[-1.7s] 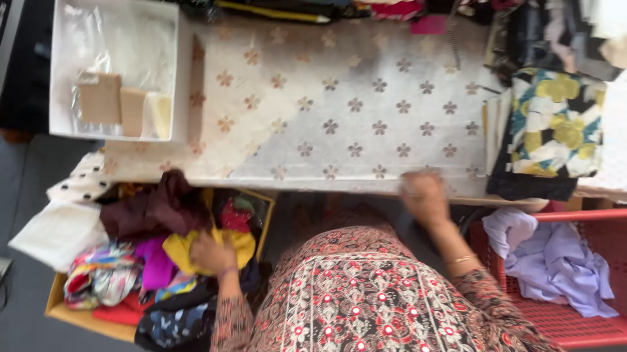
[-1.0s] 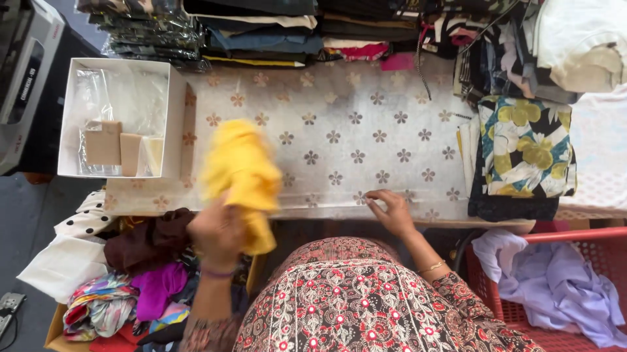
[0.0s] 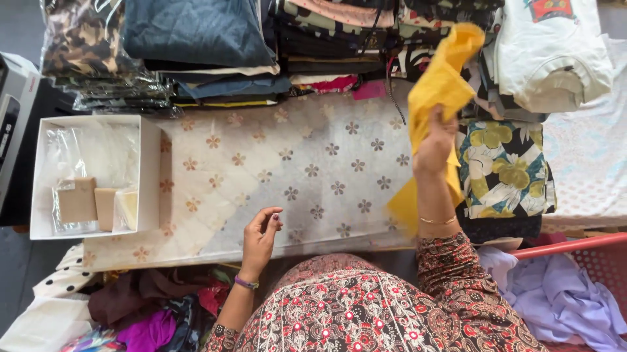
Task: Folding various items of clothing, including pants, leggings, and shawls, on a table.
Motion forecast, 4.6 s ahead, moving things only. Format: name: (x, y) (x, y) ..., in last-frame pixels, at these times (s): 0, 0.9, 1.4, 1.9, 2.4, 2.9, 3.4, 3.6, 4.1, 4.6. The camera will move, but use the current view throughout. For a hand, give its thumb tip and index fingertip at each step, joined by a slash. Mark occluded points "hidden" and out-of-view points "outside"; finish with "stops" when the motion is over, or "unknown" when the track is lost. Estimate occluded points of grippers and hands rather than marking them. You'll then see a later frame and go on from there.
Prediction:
yellow pants: (437, 108) (281, 186) (284, 190) (301, 180) (304, 178) (304, 174) (324, 167) (327, 167) (320, 164) (324, 163)
left hand: (277, 217)/(281, 211) (213, 191)/(188, 176) (223, 195)/(214, 173) (237, 188)/(224, 164) (235, 159)/(230, 143) (255, 157)/(250, 136) (269, 188)/(258, 166) (268, 188)/(259, 165) (265, 185)/(257, 162) (272, 186)/(261, 162)
right hand: (441, 108)/(438, 97) (375, 185)/(376, 175) (365, 161)/(374, 157) (385, 163)/(404, 155) (400, 163)/(401, 167) (393, 162)/(399, 164) (362, 188)/(376, 169) (363, 187)/(365, 181) (424, 157)/(414, 158) (404, 156)/(419, 155)

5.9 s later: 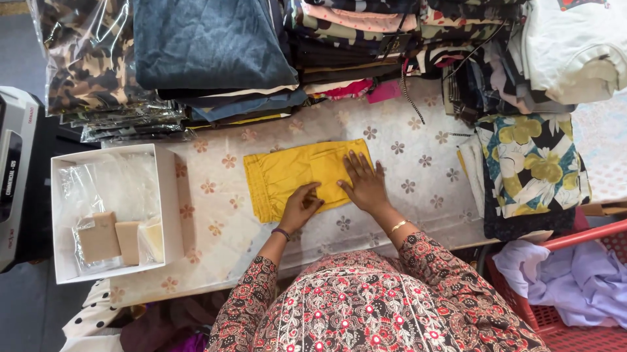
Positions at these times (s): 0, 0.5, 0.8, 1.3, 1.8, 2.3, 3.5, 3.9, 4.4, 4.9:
yellow pants: (308, 176) (308, 177) (308, 174) (278, 180) (277, 181) (276, 187) (281, 183) (279, 177) (364, 174) (413, 88)
left hand: (322, 203)/(320, 184) (327, 207)/(317, 182) (339, 218)/(325, 186) (319, 225)/(301, 208) (301, 216)/(284, 191) (292, 226)/(276, 201) (310, 221)/(298, 191) (293, 204)/(292, 182) (347, 173)/(343, 157) (395, 101)/(386, 85)
right hand: (340, 181)/(346, 155) (364, 173)/(376, 159) (355, 171)/(355, 155) (267, 206)/(257, 182) (293, 193)/(283, 178) (279, 194)/(273, 172) (318, 198)/(309, 182) (314, 190)/(314, 171) (381, 173)/(377, 164) (432, 76)/(454, 53)

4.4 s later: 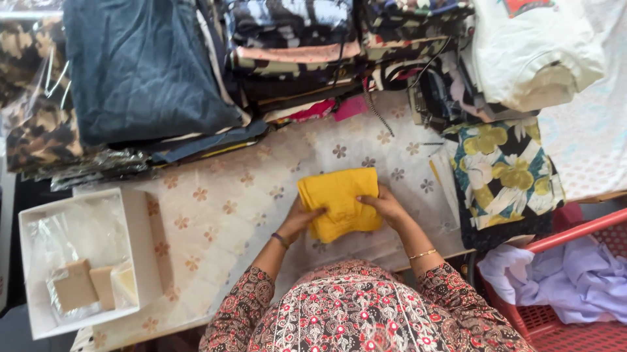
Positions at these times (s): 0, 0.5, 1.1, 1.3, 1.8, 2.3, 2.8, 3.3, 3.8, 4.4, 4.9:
yellow pants: (340, 202) (381, 104) (373, 118) (373, 117) (368, 124) stops
maroon shawl: outside outside outside outside (172, 345) (158, 345) (332, 197) (360, 186) (333, 197) (324, 242) (309, 289)
left hand: (322, 204)/(318, 186) (365, 120)/(354, 104) (306, 226)/(297, 203) (239, 271)/(221, 262) (211, 340)/(183, 349) outside (285, 268)/(265, 246) (327, 270)/(335, 251) (237, 242)/(242, 235) (248, 290)/(240, 266) (156, 315)/(160, 304)
right hand: (357, 199)/(353, 189) (397, 94)/(415, 68) (345, 133)/(359, 105) (344, 128)/(355, 98) (328, 200)/(327, 188) (321, 226)/(317, 215) (340, 186)/(341, 189) (378, 191)/(387, 181) (347, 237)/(368, 192) (428, 211)/(417, 207) (470, 230)/(457, 235)

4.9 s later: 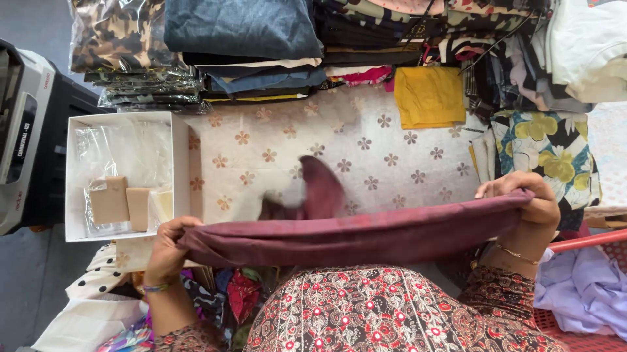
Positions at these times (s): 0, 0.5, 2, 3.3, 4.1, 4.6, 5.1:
maroon shawl: (353, 233) (357, 156) (386, 195) (359, 199) (362, 181) (376, 175) (403, 167)
left hand: (192, 234)/(198, 224) (254, 166)/(254, 161) (248, 205)/(248, 201) (228, 174)/(224, 169) (337, 173)/(342, 170) (343, 202)/(343, 195) (409, 201)/(421, 195)
right hand: (527, 200)/(510, 205) (445, 141)/(455, 128) (415, 161)/(408, 144) (404, 139)/(409, 132) (394, 197)/(388, 198) (410, 169)/(404, 155) (480, 187)/(485, 166)

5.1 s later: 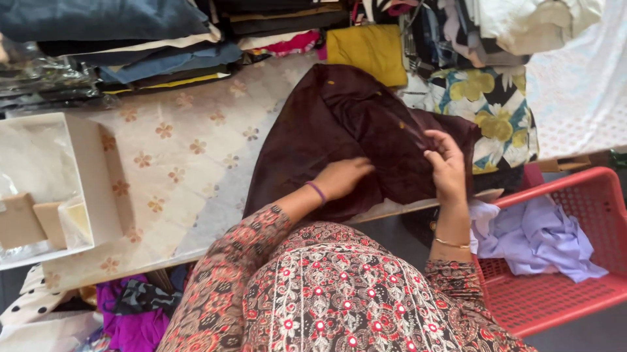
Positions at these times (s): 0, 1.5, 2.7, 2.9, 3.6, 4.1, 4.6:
maroon shawl: (348, 142) (319, 167) (318, 165) (320, 162) (324, 180) (315, 178) (307, 181)
left hand: (360, 175)/(372, 168) (283, 198)/(279, 191) (300, 196)/(283, 194) (286, 189)/(282, 190) (254, 216)/(257, 198) (191, 227)/(194, 215) (201, 234)/(204, 222)
right hand: (425, 153)/(428, 131) (289, 173)/(291, 169) (284, 174)/(287, 164) (287, 172)/(289, 161) (338, 133)/(344, 134) (338, 120)/(331, 98) (336, 126)/(325, 121)

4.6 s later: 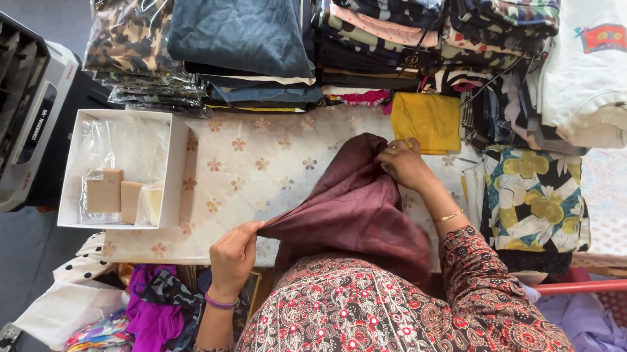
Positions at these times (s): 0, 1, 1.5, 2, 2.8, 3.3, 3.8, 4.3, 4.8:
maroon shawl: (353, 210) (397, 185) (459, 188) (333, 196) (339, 188) (335, 189) (346, 170) (348, 186) (441, 203)
left hand: (253, 231)/(259, 221) (245, 161)/(248, 157) (316, 238)/(320, 237) (254, 270)/(254, 267) (268, 193)/(262, 191) (269, 187)/(272, 184) (259, 178)/(255, 158) (264, 178)/(262, 163) (327, 213)/(334, 202)
right hand: (388, 167)/(378, 161) (456, 135)/(456, 134) (429, 80)/(428, 76) (297, 145)/(293, 125) (333, 165)/(346, 141) (388, 192)/(401, 185) (420, 166)/(451, 139) (429, 192)/(420, 166) (499, 155)/(493, 143)

